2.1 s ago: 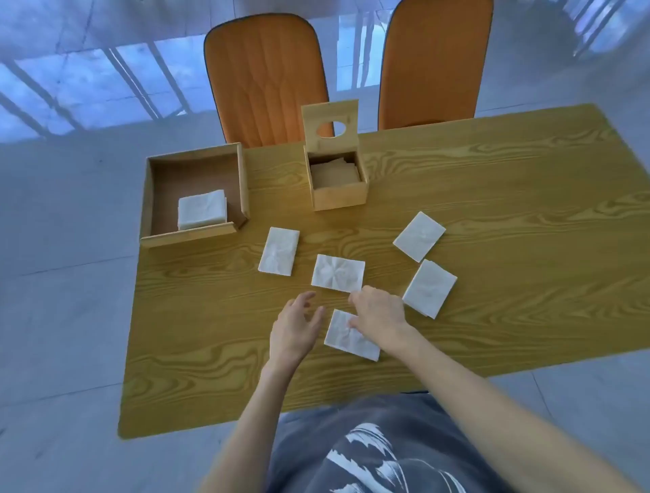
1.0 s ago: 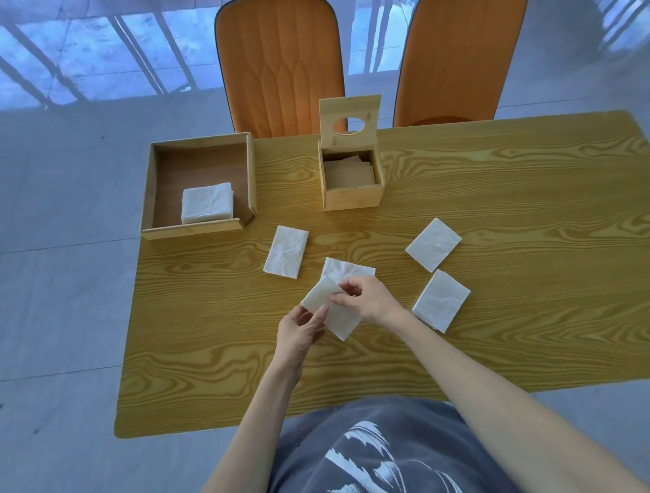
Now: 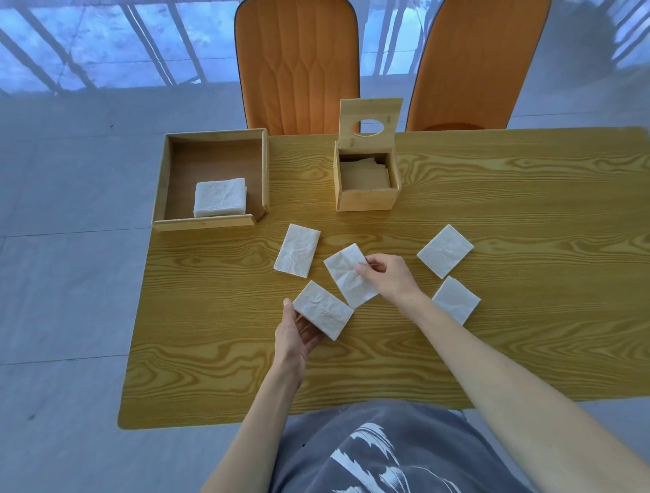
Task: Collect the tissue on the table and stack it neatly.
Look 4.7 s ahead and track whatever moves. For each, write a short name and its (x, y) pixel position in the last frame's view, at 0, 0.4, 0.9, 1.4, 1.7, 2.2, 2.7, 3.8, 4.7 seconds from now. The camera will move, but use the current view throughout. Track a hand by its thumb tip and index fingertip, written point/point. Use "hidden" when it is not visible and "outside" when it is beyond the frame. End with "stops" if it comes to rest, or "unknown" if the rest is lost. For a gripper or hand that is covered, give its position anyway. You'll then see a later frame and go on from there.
folded white tissue: (351, 274) (319, 304) (304, 307) (288, 311) (293, 310) (302, 309) hidden hidden hidden
folded white tissue: (298, 250) (298, 250) (298, 250) (295, 250) (310, 253) (335, 270) (327, 303) (377, 307) (383, 307)
folded white tissue: (456, 300) (456, 300) (456, 300) (456, 300) (456, 300) (456, 300) (456, 300) (454, 305) (436, 301)
left hand: (289, 299)/(311, 302) (287, 296)/(310, 302) (293, 309)/(293, 302) (272, 313)/(277, 307) (276, 312)/(283, 305) (286, 310)/(294, 304) (309, 298)/(328, 302) (367, 304)/(368, 297) (368, 302)/(375, 297)
right hand: (357, 265)/(355, 266) (314, 293)/(316, 293) (308, 266)/(321, 258) (294, 255)/(314, 251) (319, 259)/(325, 258) (342, 279)/(347, 273) (337, 306)/(341, 300) (457, 305)/(477, 312) (443, 300)/(448, 297)

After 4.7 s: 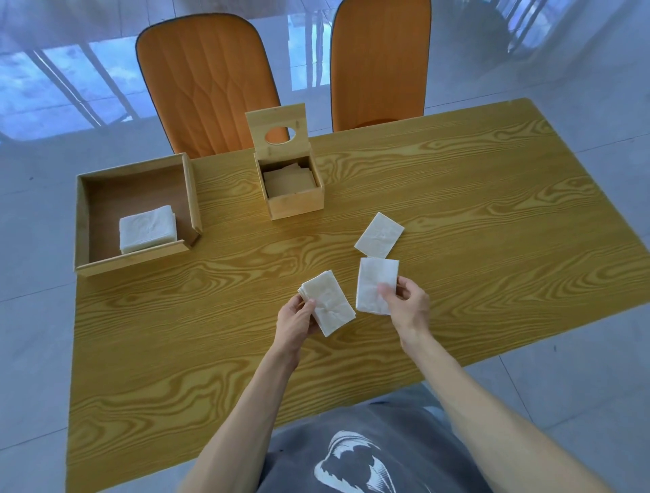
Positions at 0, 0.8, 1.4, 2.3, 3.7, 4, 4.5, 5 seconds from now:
folded white tissue: (377, 286) (330, 298) (321, 288) (319, 290) hidden hidden hidden hidden
folded white tissue: (379, 236) (379, 236) (379, 235) (364, 250) (310, 284) (311, 288) (312, 281) (309, 258)
left hand: (313, 301)/(320, 294) (323, 295)/(319, 291) (309, 284)/(305, 280) (305, 289)/(305, 284) (298, 295)/(291, 283) (294, 301)/(293, 289) (296, 289)/(294, 282) (293, 261)/(288, 252)
right hand: (381, 283)/(386, 279) (333, 290)/(342, 282) (375, 238)/(394, 243) (372, 256)/(378, 250) (321, 292)/(325, 281) (324, 294)/(322, 282) (326, 285)/(322, 274) (327, 256)/(328, 246)

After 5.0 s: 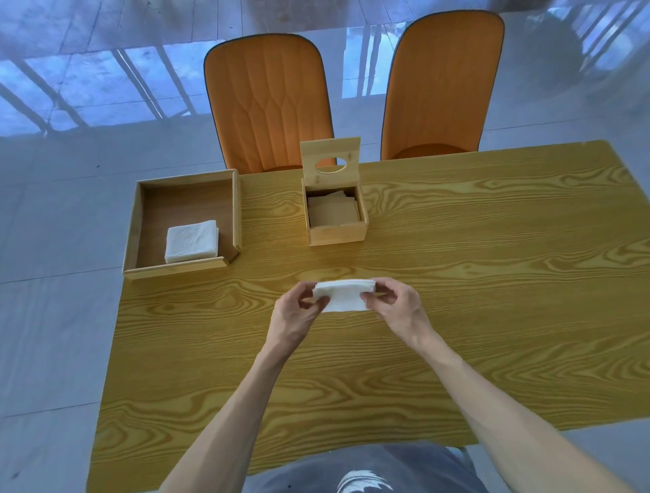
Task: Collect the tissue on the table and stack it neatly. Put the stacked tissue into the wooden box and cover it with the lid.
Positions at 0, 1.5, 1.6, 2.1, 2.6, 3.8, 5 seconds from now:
folded white tissue: (344, 296) (332, 208) stops
stack of white tissues: (192, 242) (192, 242) (192, 242) (192, 242) (192, 240) (196, 239) (317, 278)
left hand: (327, 298)/(323, 287) (311, 197)/(300, 191) (309, 202)/(297, 193) (231, 205)/(226, 209) (174, 233)/(153, 227) (185, 250)/(182, 232) (301, 290)/(301, 277)
right hand: (363, 297)/(365, 286) (355, 192)/(361, 185) (357, 195)/(362, 186) (295, 183)/(297, 182) (194, 242)/(195, 230) (213, 241)/(207, 228) (334, 283)/(332, 268)

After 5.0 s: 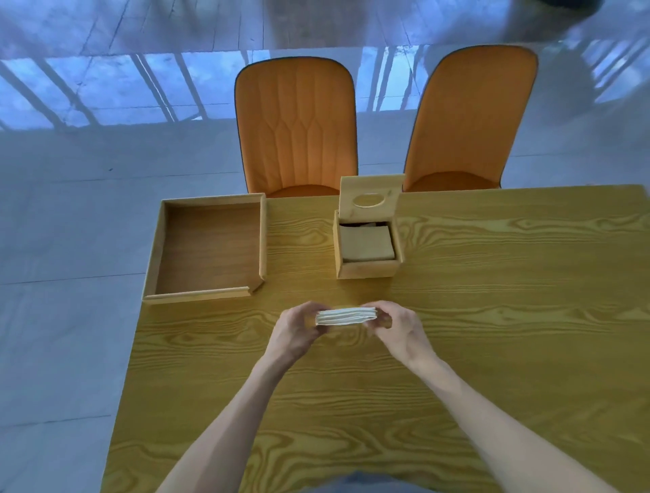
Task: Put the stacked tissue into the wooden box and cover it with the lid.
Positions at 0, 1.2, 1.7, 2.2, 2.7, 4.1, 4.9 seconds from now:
stack of white tissues: (346, 316) (369, 239) (371, 240) (371, 240) hidden hidden hidden
wooden lid with oval hole: (369, 198) (369, 198) (371, 196) (376, 212) (368, 237) stops
left hand: (331, 329)/(331, 315) (345, 226)/(327, 220) (352, 168)/(348, 188) (355, 210)/(337, 214) (355, 259)/(334, 237) stops
right hand: (366, 324)/(363, 307) (391, 227)/(401, 220) (404, 160)/(399, 189) (409, 207)/(406, 212) (400, 254)/(407, 242) (361, 232)/(367, 228) (381, 222)/(382, 224)

